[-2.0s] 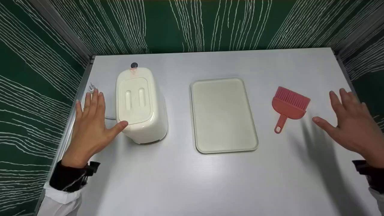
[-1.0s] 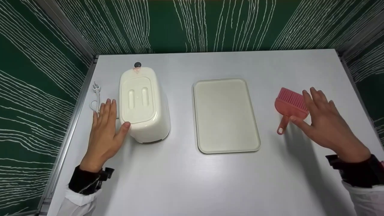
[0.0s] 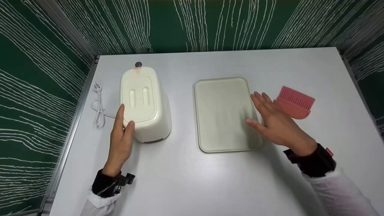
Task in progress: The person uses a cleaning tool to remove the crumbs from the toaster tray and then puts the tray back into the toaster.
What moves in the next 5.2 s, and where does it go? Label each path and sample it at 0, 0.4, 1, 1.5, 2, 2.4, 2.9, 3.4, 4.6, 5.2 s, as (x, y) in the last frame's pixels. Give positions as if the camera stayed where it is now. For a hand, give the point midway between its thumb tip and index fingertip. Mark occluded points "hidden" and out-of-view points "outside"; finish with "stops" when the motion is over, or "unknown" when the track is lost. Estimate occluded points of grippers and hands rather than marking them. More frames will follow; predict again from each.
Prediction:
left hand: (135, 111) (137, 113) (144, 115) (148, 118) (151, 122) (153, 127) (152, 129) (153, 128) (158, 130) (158, 130)
right hand: (257, 107) (245, 107) (205, 117) (185, 116) (183, 119) (183, 122) (182, 124) (186, 141) (178, 144) (178, 144)

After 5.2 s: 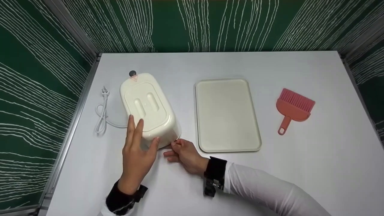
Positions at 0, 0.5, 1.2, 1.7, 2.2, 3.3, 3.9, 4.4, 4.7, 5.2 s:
metal crumb tray with gray handle: hidden hidden (166, 149) (169, 151) (170, 153) (172, 155) (173, 156) (174, 158) stops
right hand: (178, 143) (178, 144) (179, 144) (182, 147) (182, 152) (185, 159) (187, 162) (188, 165) (190, 166) (193, 168)

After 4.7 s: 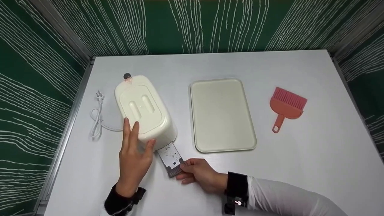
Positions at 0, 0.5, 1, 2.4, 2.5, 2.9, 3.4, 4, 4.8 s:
metal crumb tray with gray handle: (172, 160) (172, 160) (174, 162) (182, 167) (183, 168) (186, 166) (190, 160) (196, 149) (199, 131)
left hand: (154, 131) (154, 131) (154, 131) (154, 131) (154, 131) (154, 131) (155, 131) (154, 132) (194, 145)
right hand: (187, 167) (191, 168) (193, 172) (208, 180) (209, 180) (213, 180) (216, 177) (221, 167) (219, 155)

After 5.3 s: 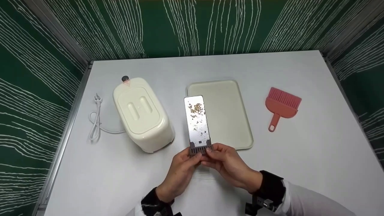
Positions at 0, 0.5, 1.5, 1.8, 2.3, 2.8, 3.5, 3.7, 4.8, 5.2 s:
left hand: (210, 148) (209, 143) (201, 137) (197, 134) stops
right hand: (213, 150) (212, 150) (230, 140) (249, 124) (264, 122) (258, 135) (259, 141) (260, 143) (278, 126) (280, 127)

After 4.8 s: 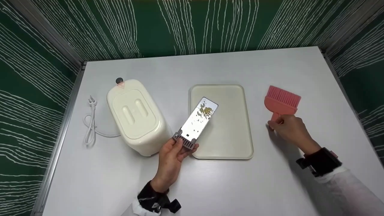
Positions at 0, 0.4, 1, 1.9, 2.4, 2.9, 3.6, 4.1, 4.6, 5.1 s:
metal crumb tray with gray handle: (197, 122) (198, 122) (197, 123) (198, 122) (198, 121) (198, 121) (200, 121) (206, 121) stops
pink hand brush: (281, 105) (281, 105) (278, 102) (288, 93) (290, 92) (291, 97) (293, 102) (292, 102) (288, 97) (270, 102)
left hand: (192, 135) (193, 136) (193, 136) (193, 135) (194, 134) (194, 134) (194, 130) (194, 125) stops
right hand: (278, 125) (280, 127) (292, 118) (313, 99) (320, 94) (319, 94) (319, 96) (316, 98) (318, 91) (305, 93)

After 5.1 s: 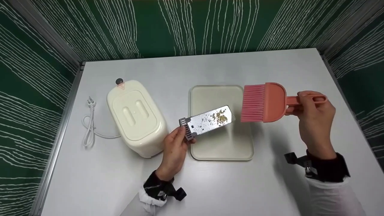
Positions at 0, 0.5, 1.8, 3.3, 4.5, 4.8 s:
pink hand brush: (271, 103) (257, 109) (222, 123) (225, 124) (246, 116) (251, 115)
right hand: (306, 94) (292, 100) (256, 109) (256, 110) (278, 100) (283, 99)

